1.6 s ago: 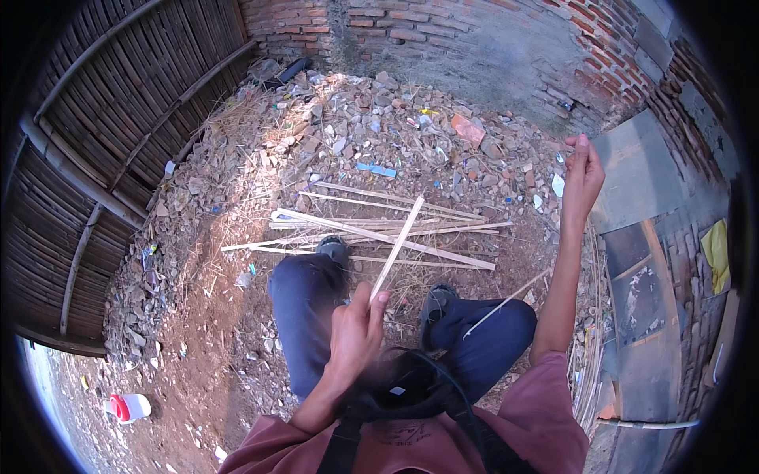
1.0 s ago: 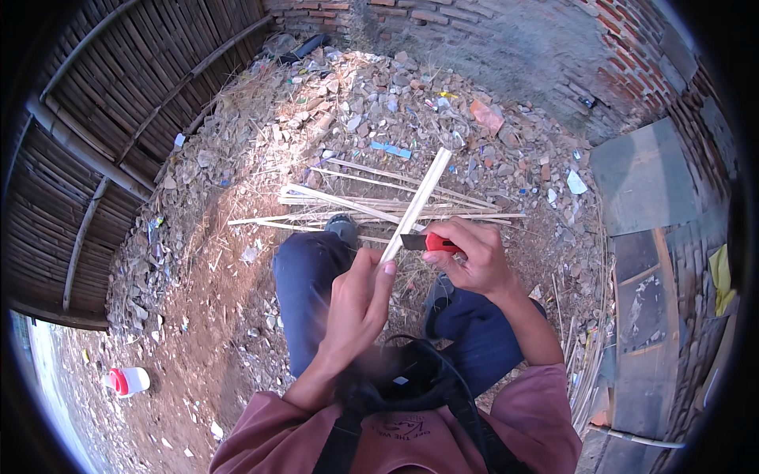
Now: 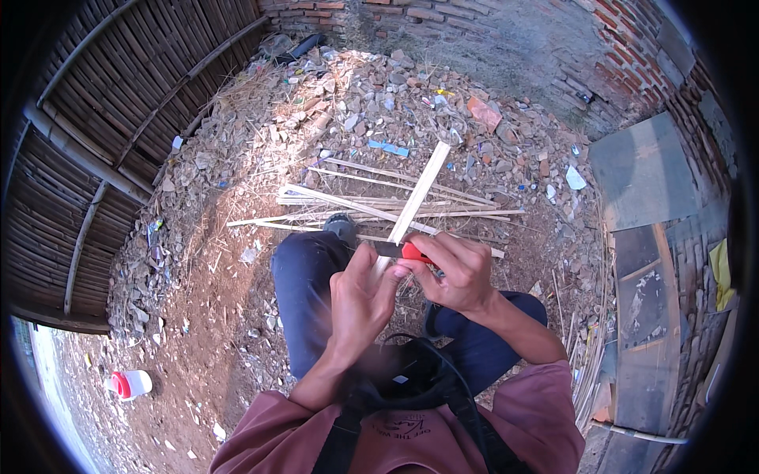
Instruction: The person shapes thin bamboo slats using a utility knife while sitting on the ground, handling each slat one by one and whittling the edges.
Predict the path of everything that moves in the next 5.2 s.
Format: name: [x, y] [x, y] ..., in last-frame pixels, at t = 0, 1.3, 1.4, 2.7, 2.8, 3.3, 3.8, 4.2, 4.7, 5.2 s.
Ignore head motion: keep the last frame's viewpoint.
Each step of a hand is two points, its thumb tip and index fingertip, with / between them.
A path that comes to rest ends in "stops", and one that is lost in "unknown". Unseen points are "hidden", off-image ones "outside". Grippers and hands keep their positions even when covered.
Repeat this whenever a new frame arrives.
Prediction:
red utility knife: [409, 251] [458, 194] [459, 192] [465, 202] [465, 201] [466, 202] [391, 264] [390, 263] [395, 258] [417, 225]
pale bamboo slat: [410, 209] [409, 223] [409, 225] [420, 230] [419, 231] [414, 234] [397, 216] [394, 214] stops
left hand: [400, 263]/[385, 270] [402, 272]/[381, 288] [401, 275]/[380, 291] [399, 269]/[395, 280] [397, 268]/[395, 283] [391, 289]/[392, 293] [387, 279]/[377, 275] [385, 277]/[374, 276] [386, 271]/[376, 271] [391, 272]/[374, 288]
right hand: [405, 260]/[411, 240] [446, 202]/[454, 181] [457, 188]/[467, 169] [428, 216]/[423, 203] [428, 217]/[423, 203] [434, 211]/[430, 195] [388, 275]/[397, 258] [388, 272]/[396, 257] [392, 268]/[401, 250] [409, 236]/[421, 220]

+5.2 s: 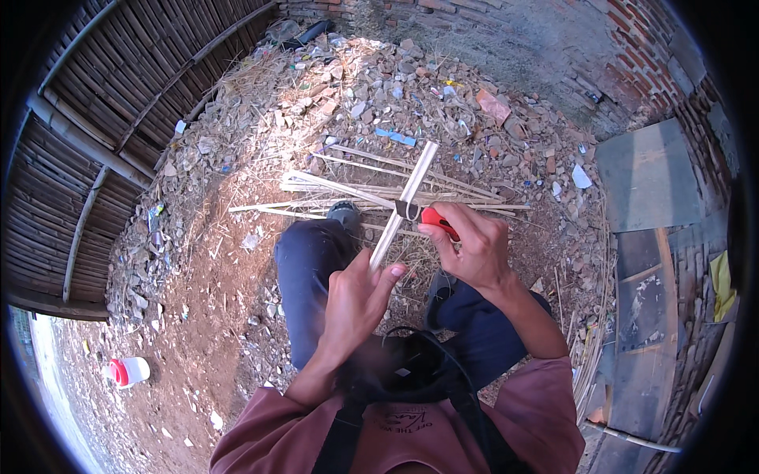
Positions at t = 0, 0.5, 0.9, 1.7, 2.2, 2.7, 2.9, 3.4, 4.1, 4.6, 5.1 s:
red utility knife: [429, 217] [515, 137] [451, 199] [393, 258] [393, 261] [392, 256] [393, 255] [399, 248] [531, 127] [463, 196] [465, 198]
pale bamboo slat: [402, 207] [396, 238] [391, 221] [397, 212] [397, 214] [395, 211] [395, 216] [396, 213] [387, 253] [403, 239] [411, 241]
left hand: [401, 263]/[382, 279] [389, 277]/[375, 293] [378, 266]/[372, 294] [394, 271]/[391, 272] [395, 272]/[387, 270] [393, 265]/[378, 280] [391, 264]/[384, 277] [400, 265]/[383, 277] [379, 283]/[369, 302] [379, 252]/[374, 291] [400, 278]/[394, 284]
right hand: [421, 227]/[433, 212] [498, 147]/[500, 148] [442, 208]/[446, 197] [393, 268]/[396, 248] [394, 272]/[394, 254] [389, 270]/[397, 250] [389, 269]/[397, 247] [396, 260]/[402, 239] [519, 138]/[516, 136] [441, 204]/[426, 189] [433, 210]/[426, 200]

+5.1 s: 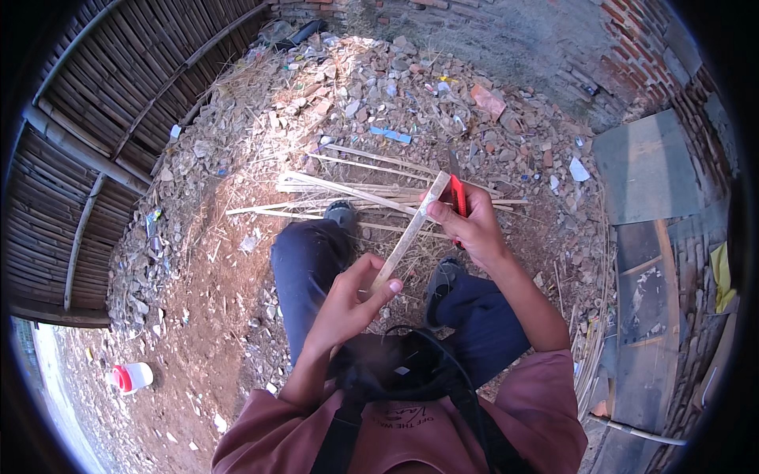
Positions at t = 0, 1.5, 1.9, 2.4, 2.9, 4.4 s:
red utility knife: [459, 194] [465, 178] [397, 253] [393, 252] [411, 227] [485, 168]
pale bamboo slat: [406, 239] [421, 183] [423, 166] [418, 158] [418, 160] [428, 204]
left hand: [396, 278]/[390, 283] [376, 288]/[377, 273] [383, 280]/[380, 272] [383, 267]/[371, 268] [387, 268]/[376, 277] [370, 299]/[367, 307]
right hand: [427, 208]/[420, 198] [462, 185]/[451, 176] [391, 268]/[403, 248] [390, 264]/[398, 248] [407, 232]/[418, 218] [474, 176]/[483, 162]

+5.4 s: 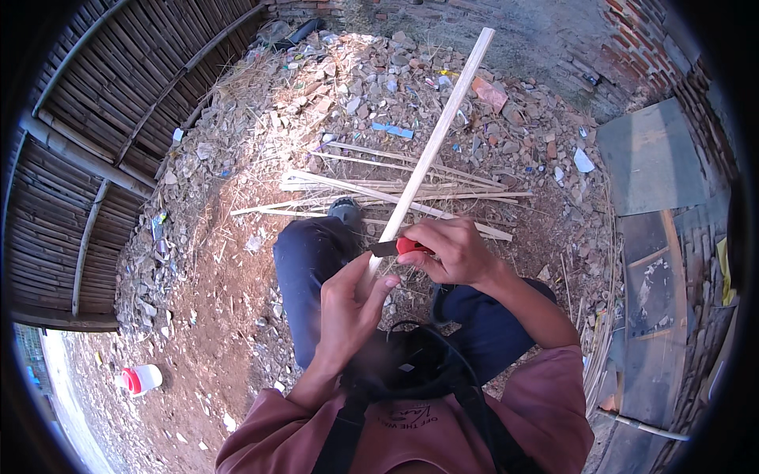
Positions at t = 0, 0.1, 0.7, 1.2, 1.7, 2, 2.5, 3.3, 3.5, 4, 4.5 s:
red utility knife: [403, 246] [396, 254] [396, 252] [527, 125] [405, 245] [402, 251] [399, 251] [426, 218] [396, 253] [398, 258] [438, 185]
pale bamboo slat: [427, 158] [425, 155] [420, 155] [435, 212] [427, 162] [426, 157] [421, 158] [404, 179] [417, 175] [416, 177] [411, 199]
left hand: [388, 270]/[377, 261] [393, 272]/[378, 274] [391, 269]/[377, 280] [376, 292]/[378, 280] [376, 270]/[377, 260] [376, 268]/[377, 267] [371, 272]/[379, 269] [365, 284]/[363, 292] [367, 284]/[369, 290] [369, 287]/[370, 303] [366, 303]/[368, 312]
right hand: [398, 261]/[406, 239] [392, 269]/[400, 246] [391, 264]/[403, 246] [517, 130]/[509, 131] [398, 262]/[408, 240] [394, 267]/[405, 246] [392, 263]/[404, 241] [416, 225]/[423, 210] [390, 267]/[398, 245] [393, 271]/[407, 252] [423, 198]/[435, 188]

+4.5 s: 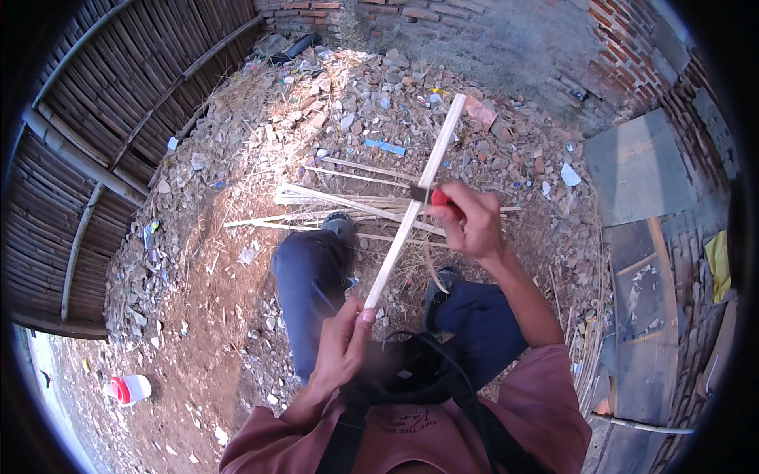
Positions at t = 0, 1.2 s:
red utility knife: [438, 198] [491, 193]
pale bamboo slat: [412, 211] [340, 181]
left hand: [369, 309]/[370, 319] [311, 285]/[310, 290]
right hand: [424, 210]/[435, 200] [482, 199]/[482, 194]

